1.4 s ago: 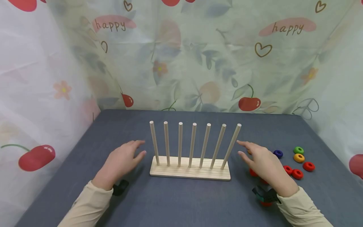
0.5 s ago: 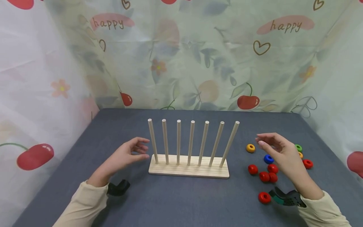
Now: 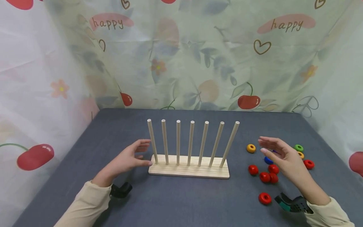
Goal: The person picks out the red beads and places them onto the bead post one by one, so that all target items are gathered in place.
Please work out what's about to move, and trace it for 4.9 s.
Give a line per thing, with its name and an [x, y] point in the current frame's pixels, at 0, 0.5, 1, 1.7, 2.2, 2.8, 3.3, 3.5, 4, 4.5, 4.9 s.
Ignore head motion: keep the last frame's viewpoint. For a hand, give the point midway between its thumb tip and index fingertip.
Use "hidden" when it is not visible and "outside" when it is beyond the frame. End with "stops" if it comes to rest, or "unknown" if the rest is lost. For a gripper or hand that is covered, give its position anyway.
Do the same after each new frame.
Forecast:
left hand: [153, 150] [154, 151] [154, 152] [159, 159] [159, 161] stops
right hand: [257, 143] [254, 149] [250, 156] [246, 162] [245, 164] [245, 165] [245, 165] [246, 165] [246, 167] [246, 166] [246, 163]

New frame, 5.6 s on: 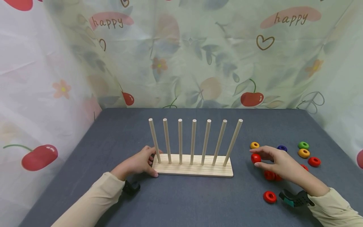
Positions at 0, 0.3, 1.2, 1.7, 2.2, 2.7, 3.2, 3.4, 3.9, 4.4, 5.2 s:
red wooden bead: [256, 158] [256, 155] [258, 150] [260, 145] [261, 143] [266, 139] [268, 133] [268, 130] [267, 120] [255, 111] [233, 113]
right hand: [249, 156] [251, 154] [252, 149] [253, 145] [255, 143] [259, 138] [262, 132] [263, 129] [261, 120] [251, 112] [229, 114]

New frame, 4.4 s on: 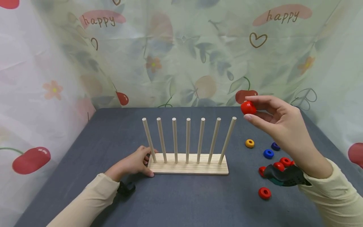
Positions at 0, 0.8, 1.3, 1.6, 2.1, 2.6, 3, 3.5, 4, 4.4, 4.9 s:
red wooden bead: [248, 108] [226, 111] [222, 115] [220, 117] [219, 118] [219, 120] [217, 125] [210, 161] stops
right hand: [244, 110] [223, 112] [219, 117] [217, 118] [215, 120] [215, 122] [215, 123] [216, 123] [216, 123] [222, 118] [237, 114]

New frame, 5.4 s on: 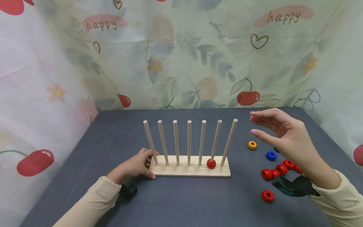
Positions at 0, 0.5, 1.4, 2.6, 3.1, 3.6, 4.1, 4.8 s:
right hand: [251, 125] [254, 143] [255, 172] [260, 188] [260, 190] [260, 193] [260, 193] [260, 187]

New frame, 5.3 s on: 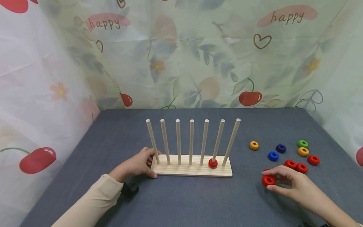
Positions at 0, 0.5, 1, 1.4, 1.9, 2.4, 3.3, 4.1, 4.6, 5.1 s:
red wooden bead: [268, 181] [267, 173] [263, 164] [256, 156] [249, 146] [253, 132] [248, 118] [234, 112] [227, 114] [226, 116]
right hand: [260, 177] [260, 170] [256, 161] [250, 153] [244, 144] [248, 132] [244, 118] [232, 112] [226, 115] [224, 117]

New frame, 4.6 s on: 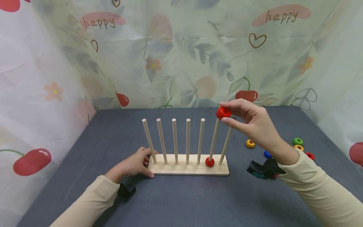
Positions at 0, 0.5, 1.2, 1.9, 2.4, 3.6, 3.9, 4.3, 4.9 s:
red wooden bead: [223, 113] [222, 115] [221, 117] [220, 118] [220, 118] [210, 158] stops
right hand: [222, 114] [220, 116] [218, 120] [217, 120] [216, 120] [216, 122] [216, 122] [219, 120] [233, 113]

